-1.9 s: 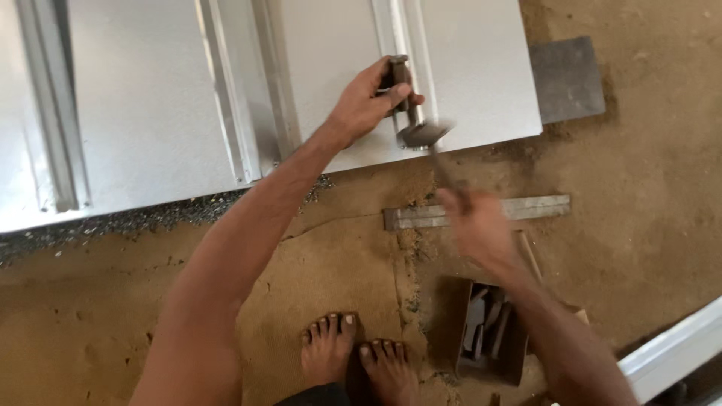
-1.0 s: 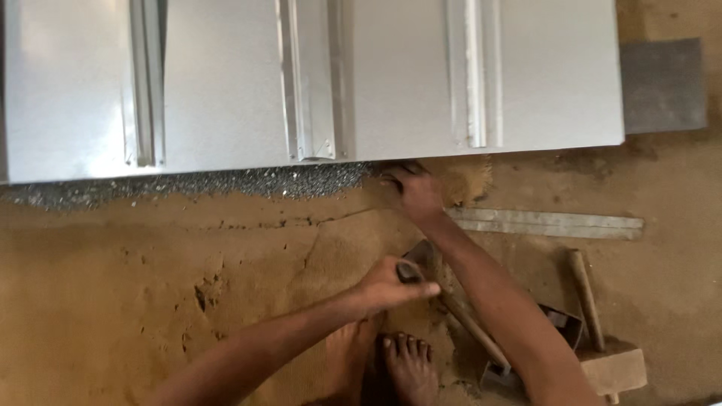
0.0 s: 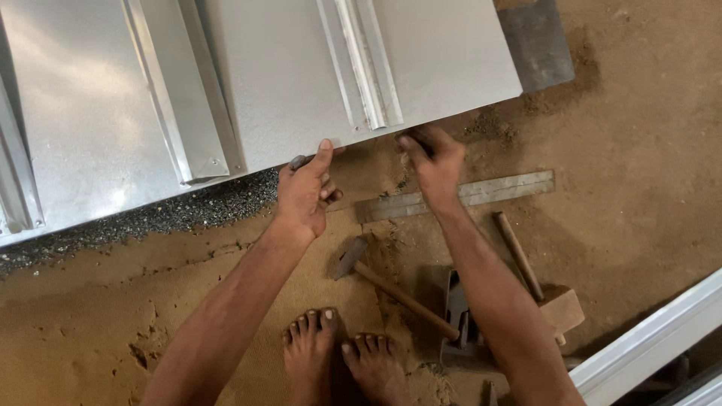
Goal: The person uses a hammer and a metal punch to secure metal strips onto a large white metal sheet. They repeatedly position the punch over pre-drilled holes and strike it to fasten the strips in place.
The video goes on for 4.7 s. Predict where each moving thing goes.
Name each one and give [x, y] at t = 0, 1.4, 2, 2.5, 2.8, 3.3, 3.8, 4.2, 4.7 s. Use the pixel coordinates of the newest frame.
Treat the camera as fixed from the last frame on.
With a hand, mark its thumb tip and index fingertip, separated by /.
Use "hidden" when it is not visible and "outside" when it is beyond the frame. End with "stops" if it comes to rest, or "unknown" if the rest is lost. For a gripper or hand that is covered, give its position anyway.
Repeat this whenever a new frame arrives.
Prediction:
metal hammer with wooden handle: [389, 289] [423, 271] [500, 122] [449, 134] [503, 99] [453, 184] [408, 211] [364, 267] [425, 164]
dark metal punches: [307, 169] [328, 5] [391, 97] [385, 85] [367, 62] [366, 65] [367, 62] [326, 163] [340, 102]
large metal sheet with strips: [243, 90] [117, 57] stops
left hand: [328, 146]/[335, 158] [349, 10]/outside [401, 112]/[413, 88] [395, 86]/[404, 69] [370, 61]/[369, 44] [374, 56]/[375, 49] [373, 55]/[373, 48] [339, 132]/[347, 148] [349, 163]/[369, 74]
right hand: [408, 141]/[410, 135] [422, 270]/[428, 263] [494, 155]/[492, 152] [453, 165]/[453, 169] [498, 148]/[497, 169] [442, 194]/[445, 195] [412, 227]/[423, 230] [375, 271]/[387, 264] [429, 166]/[430, 183]

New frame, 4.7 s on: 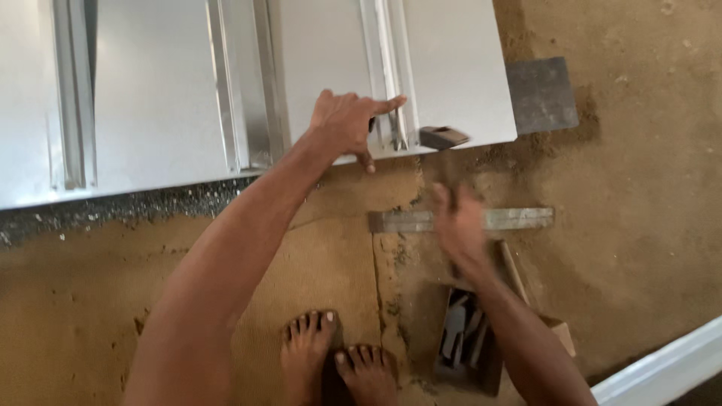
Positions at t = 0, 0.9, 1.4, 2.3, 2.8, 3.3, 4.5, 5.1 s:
metal hammer with wooden handle: [447, 180] [391, 270] [383, 304] stops
dark metal punches: [372, 124] [267, 276] [212, 354] outside outside [131, 275] [324, 253] [343, 227]
large metal sheet with strips: [243, 88] [243, 88] [243, 88] [94, 56] [105, 88] [190, 75] [190, 75] [181, 50]
left hand: [372, 178]/[400, 104] [395, 204]/[391, 142] [239, 370]/[232, 354] outside outside [159, 276]/[154, 279] [339, 264]/[325, 230] [366, 196]/[380, 176]
right hand: [443, 189]/[442, 206] [404, 273]/[415, 246] [273, 193]/[256, 185] [327, 143]/[322, 155] [343, 200]/[337, 211] [380, 211]/[374, 209] [395, 235]/[394, 238] [396, 244]/[393, 240]

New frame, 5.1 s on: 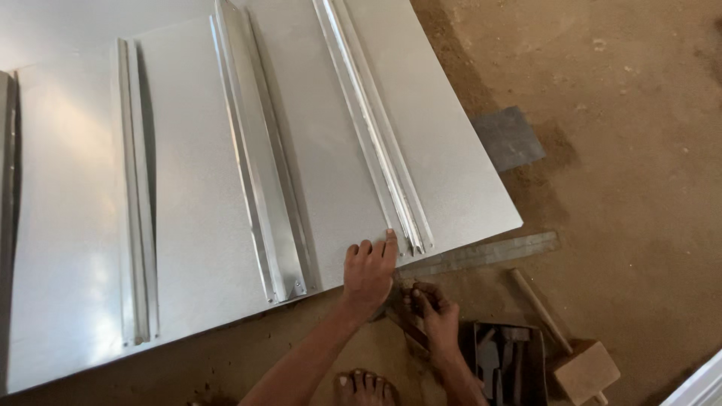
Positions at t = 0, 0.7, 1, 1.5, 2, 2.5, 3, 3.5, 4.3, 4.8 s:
metal hammer with wooden handle: [406, 327] [406, 327] [406, 327] [406, 327] [405, 338] [516, 286] [498, 198] [458, 266] [410, 346] [410, 346]
dark metal punches: [362, 284] [379, 249] [376, 249] [370, 250] [396, 197] [415, 159] [421, 172] [405, 141] [389, 208] [376, 264]
large metal sheet with strips: [214, 164] [272, 170] [255, 174] [268, 176] [242, 172] [247, 156] [247, 156] [247, 156] [234, 177] [256, 201]
left hand: [379, 252]/[389, 233] [383, 245]/[383, 242] [390, 264]/[394, 231] [368, 249]/[373, 218] [390, 269]/[396, 242] [419, 170]/[424, 157] [424, 182]/[431, 164] [415, 151]/[419, 140] [386, 295]/[390, 249] [378, 271]/[379, 242]
right hand: [417, 293]/[414, 289] [416, 286]/[413, 285] [417, 292]/[414, 289] [401, 195]/[400, 191] [410, 356]/[431, 340] [533, 341]/[526, 339] [495, 244]/[496, 257] [530, 223]/[512, 234] [400, 282]/[402, 277] [389, 213]/[388, 214]

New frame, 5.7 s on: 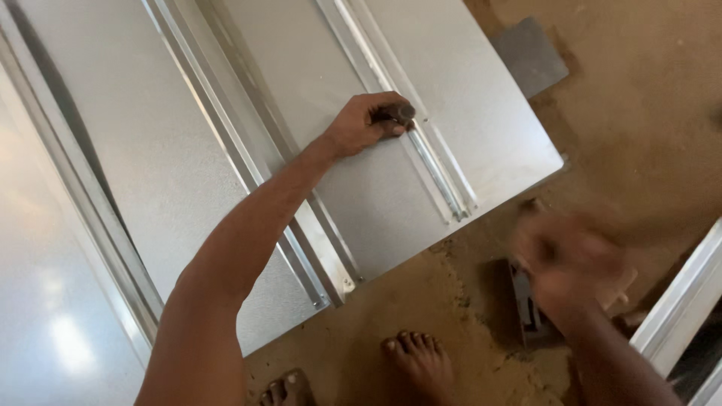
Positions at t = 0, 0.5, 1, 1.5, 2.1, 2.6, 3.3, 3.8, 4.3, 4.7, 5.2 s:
metal hammer with wooden handle: [493, 200] [518, 135] [530, 91] [449, 328] [401, 281] [401, 281] [460, 273] [386, 212] [454, 122] [430, 312] [355, 302]
dark metal punches: [396, 114] [394, 111] [387, 105] [372, 84] [312, 195] [247, 316] [309, 152] [301, 164] [276, 168] [276, 160] [233, 258]
large metal sheet with strips: [214, 169] [214, 169] [214, 169] [214, 169] [170, 196] [162, 218] [160, 202] [160, 202] [160, 202] [160, 202] [137, 194]
left hand: [400, 131]/[410, 108] [403, 133]/[412, 116] [396, 111]/[402, 92] [384, 74]/[387, 75] [292, 288]/[300, 268] [247, 306]/[256, 283] [312, 156]/[308, 141] [317, 168]/[308, 158] [292, 158]/[287, 149] [281, 152]/[278, 143] [219, 326]/[224, 296]
right hand: [557, 203]/[539, 235] [488, 199]/[483, 211] [503, 175]/[488, 188] [474, 329]/[471, 328] [346, 234]/[347, 229] [339, 199]/[341, 190] [471, 296]/[456, 298] [376, 199]/[377, 222] [443, 187]/[455, 183] [442, 316]/[454, 310] [319, 265]/[324, 258]

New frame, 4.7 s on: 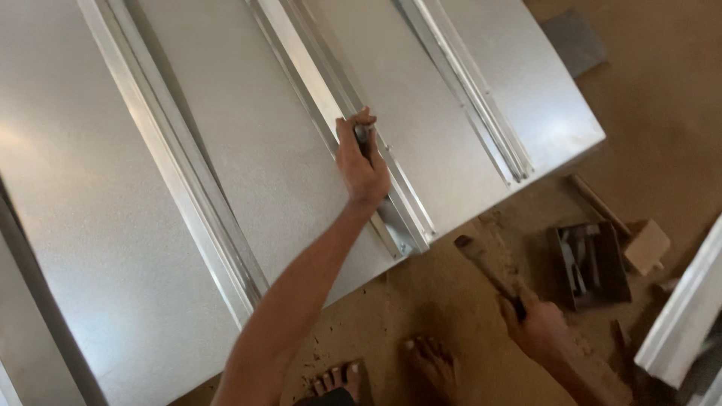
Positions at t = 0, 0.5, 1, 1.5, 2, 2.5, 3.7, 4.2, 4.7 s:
metal hammer with wooden handle: [496, 282] [428, 271] [428, 271] [448, 306] [378, 211] hidden [437, 334] [371, 336] [371, 336]
dark metal punches: [362, 134] [326, 222] [284, 324] [313, 314] [333, 235] [353, 152] [336, 121] [286, 232] [225, 367]
large metal sheet with strips: [237, 164] [214, 170] [218, 205] [210, 191] [209, 188] [209, 188] [209, 188] [213, 188] [193, 223]
left hand: [367, 126]/[366, 118] [289, 299]/[298, 268] [290, 305]/[289, 276] [302, 296]/[309, 268] [305, 305]/[314, 277] [358, 162]/[363, 145] [339, 124]/[334, 102] [225, 337]/[230, 306] [219, 347]/[219, 322]
right hand: [498, 291]/[507, 288] [376, 246]/[378, 241] [350, 195]/[350, 185] [458, 327]/[468, 321] [395, 251]/[398, 252] [480, 289]/[466, 281] [444, 351]/[455, 351] [326, 291]/[332, 280] [278, 262]/[283, 249]

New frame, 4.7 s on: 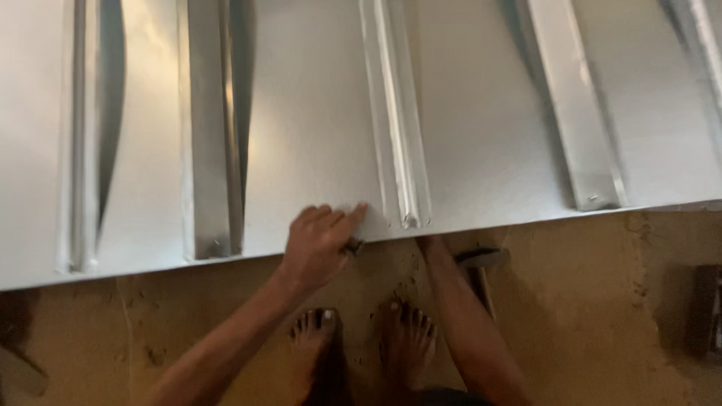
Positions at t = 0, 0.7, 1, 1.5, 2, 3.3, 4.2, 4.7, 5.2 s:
metal hammer with wooden handle: [482, 288] [499, 304] [496, 200] [479, 151] [499, 177] [450, 276] [463, 272] [473, 269] [462, 162]
dark metal punches: [353, 246] [364, 245] [417, 73] [423, 128] [429, 125] hidden [321, 232] [357, 94] [403, 134]
large metal sheet with strips: [361, 118] [359, 109] [359, 109] [359, 109] [359, 109] [352, 123] [365, 151] [328, 126] [328, 126]
left hand: [351, 228]/[364, 205] [370, 239]/[374, 213] [418, 84]/[429, 73] [427, 137]/[442, 121] [427, 135]/[443, 124] [330, 230]/[343, 210] [315, 219]/[331, 207] [375, 114]/[383, 100] [403, 150]/[413, 138]
right hand: [401, 189]/[407, 181] [501, 327]/[510, 332] [481, 239]/[480, 241] [503, 204]/[502, 210] [479, 193]/[485, 223] [389, 207]/[394, 202] [439, 243]/[452, 229] [471, 298]/[470, 303] [482, 234]/[470, 238]

